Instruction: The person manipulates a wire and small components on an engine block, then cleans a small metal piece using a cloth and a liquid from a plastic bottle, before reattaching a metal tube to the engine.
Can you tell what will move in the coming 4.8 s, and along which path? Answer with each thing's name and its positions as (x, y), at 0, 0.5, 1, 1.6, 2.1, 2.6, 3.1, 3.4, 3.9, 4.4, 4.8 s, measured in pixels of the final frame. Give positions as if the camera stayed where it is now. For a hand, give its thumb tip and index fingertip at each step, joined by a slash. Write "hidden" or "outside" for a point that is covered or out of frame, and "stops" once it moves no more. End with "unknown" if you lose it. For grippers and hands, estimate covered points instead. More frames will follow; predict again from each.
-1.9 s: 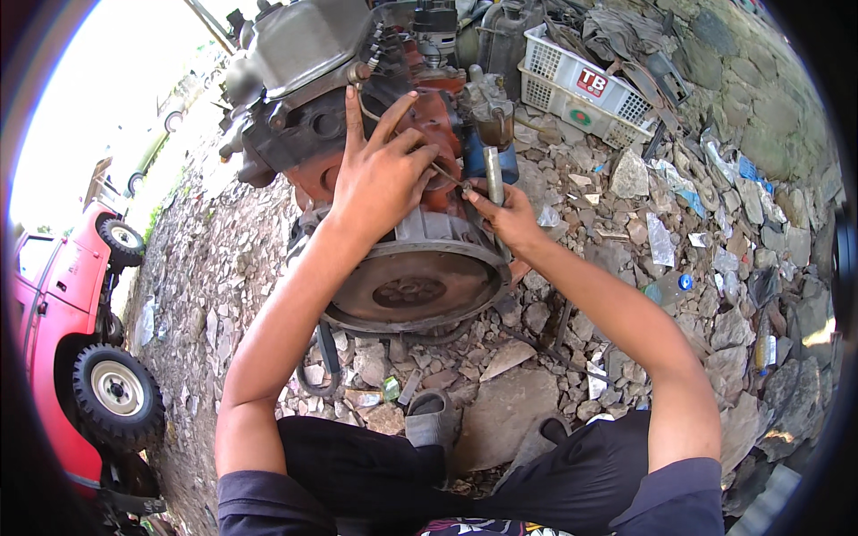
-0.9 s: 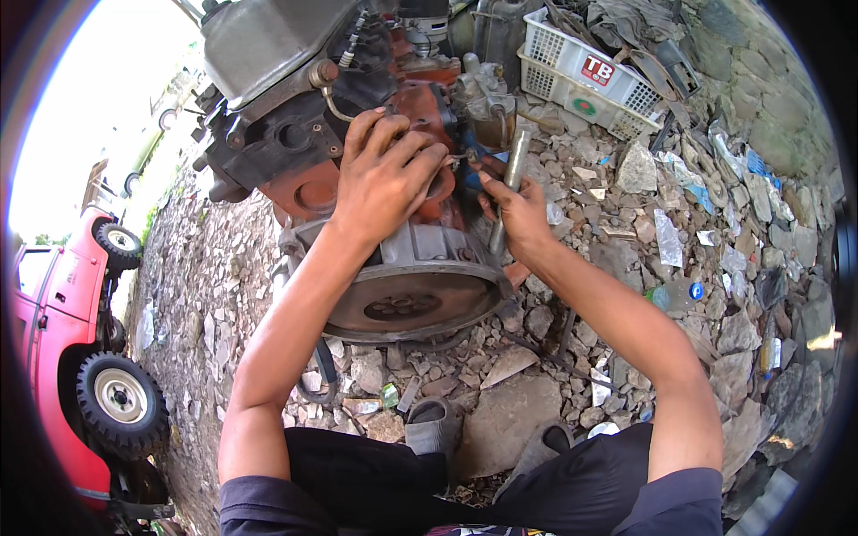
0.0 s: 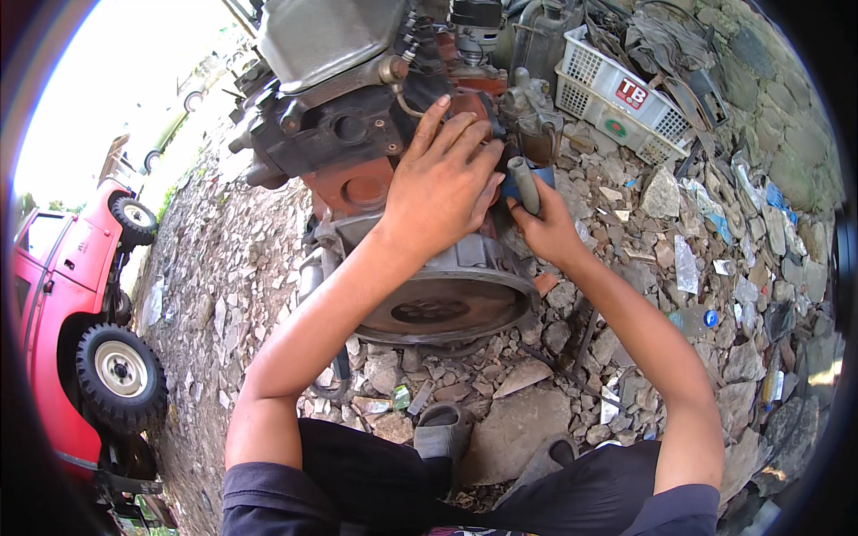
metal tubular socket wrench: (526, 188) (579, 188) (485, 81) (489, 57) (481, 65) (494, 69) (490, 54) (453, 86) (512, 226) (581, 338) (591, 327)
left hand: (492, 177)/(495, 146) (432, 115)/(439, 95) (379, 40)/outside (362, 50)/(371, 7) (366, 50)/(370, 8) (375, 53)/(371, 14) (369, 62)/(359, 18) (408, 107)/(401, 43) (584, 146)/(594, 149) (640, 318)/(617, 328) (640, 314)/(626, 315)
right hand: (513, 205)/(510, 166) (536, 179)/(538, 168) (467, 102)/(501, 76) (420, 78)/(428, 63) (416, 78)/(427, 68) (423, 82)/(433, 69) (427, 66)/(456, 62) (425, 114)/(448, 84) (619, 284)/(632, 261) (631, 373)/(653, 378) (672, 314)/(697, 300)

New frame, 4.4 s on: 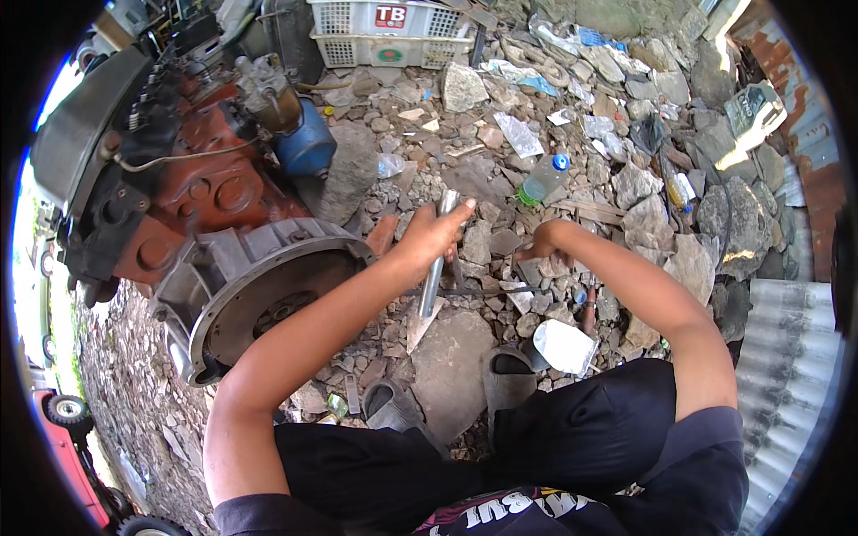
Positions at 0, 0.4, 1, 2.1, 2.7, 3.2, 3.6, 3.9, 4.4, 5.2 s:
metal tubular socket wrench: (438, 252) (450, 237) (487, 230) (486, 227) (484, 229) (505, 217) (437, 296) hidden hidden hidden
clear plastic bottle with blue cap: (543, 181) (555, 172) (542, 203) (544, 191) (544, 189) (550, 119) (504, 98) hidden hidden hidden
long screwdriver with reddish-brown handle: (590, 303) (590, 303) (590, 303) (590, 303) (594, 242) (600, 163) outside hidden hidden hidden
left hand: (485, 201)/(471, 222) (491, 198)/(480, 207) (518, 259)/(498, 218) (523, 247)/(495, 211) (523, 251)/(504, 224) (553, 232)/(520, 204) (546, 320)/(491, 238) unknown
right hand: (527, 255)/(554, 247) (534, 182)/(555, 157) (560, 198)/(557, 214) (579, 239)/(592, 245) (573, 240)/(587, 241) (575, 196)/(580, 200) (543, 191)/(549, 194) (172, 424)/(268, 270) unknown

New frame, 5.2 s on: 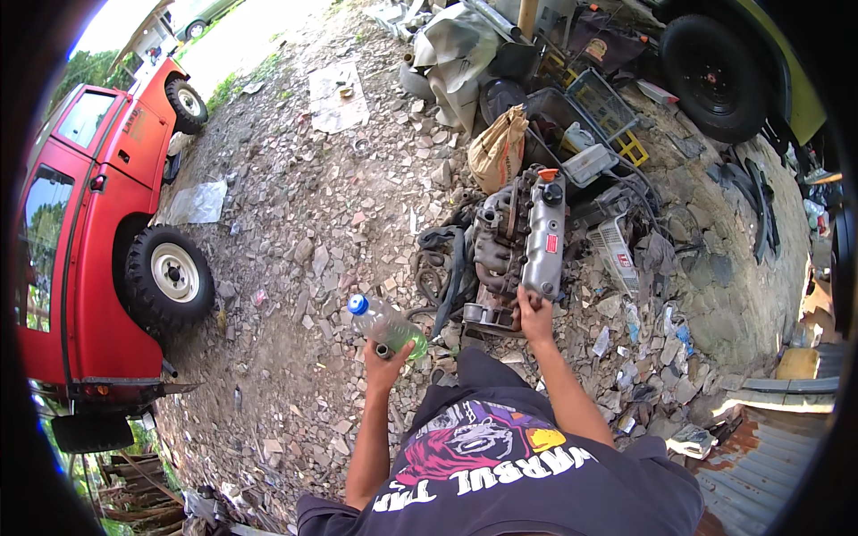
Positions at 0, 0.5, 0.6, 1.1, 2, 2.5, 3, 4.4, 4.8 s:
metal tubular socket wrench: (382, 351) (439, 281) (449, 273) (445, 253) (269, 254) (254, 202) (276, 104) (307, 11) outside
clear plastic bottle with blue cap: (389, 328) (442, 258) (455, 252) (448, 233) (280, 236) (259, 184) (282, 91) (311, 7) outside
long screwdriver with reddish-brown handle: (528, 295) (513, 212) (519, 211) (520, 206) (403, 181) (344, 115) (348, 42) outside outside
wooden-handled wire brush: hidden hidden hidden hidden (380, 203) (329, 136) (336, 59) outside outside
left hand: (411, 341)/(393, 326) (464, 272)/(444, 263) (475, 263)/(453, 254) (468, 247)/(448, 234) (290, 253)/(282, 238) (272, 191)/(266, 187) (294, 93)/(287, 92) (318, 7)/(314, 9) outside
right hand: (519, 288)/(516, 304) (504, 216)/(512, 222) (510, 217)/(518, 219) (514, 214)/(526, 211) (390, 185)/(397, 187) (334, 121)/(337, 126) (337, 51)/(341, 54) outside outside

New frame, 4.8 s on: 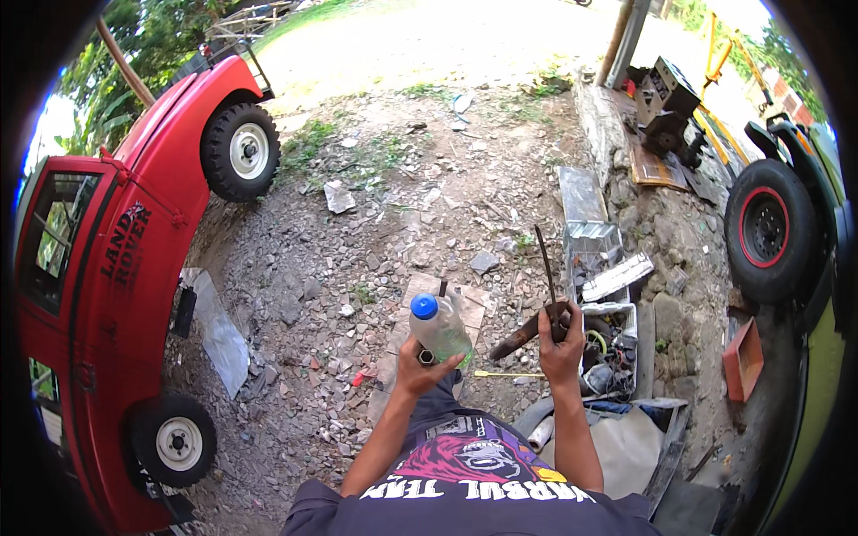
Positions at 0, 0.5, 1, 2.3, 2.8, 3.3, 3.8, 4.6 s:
metal tubular socket wrench: (426, 356) (399, 171) (407, 99) (434, 6) outside outside outside outside
clear plastic bottle with blue cap: (440, 331) (408, 152) (408, 88) (435, 3) outside outside outside outside
long screwdriver with reddish-brown handle: (554, 306) (465, 122) (453, 63) (472, 17) outside outside outside (574, 3)
wooden-handled wire brush: (523, 335) (449, 135) (447, 75) (459, 14) outside outside outside (576, 3)
left hand: (461, 357)/(444, 329) (424, 167)/(408, 155) (425, 94)/(410, 90) (445, 4)/(437, 5) outside outside outside outside
right hand: (543, 314)/(559, 302) (465, 132)/(474, 119) (452, 67)/(457, 63) (471, 13)/(469, 18) outside outside outside outside/(570, 3)

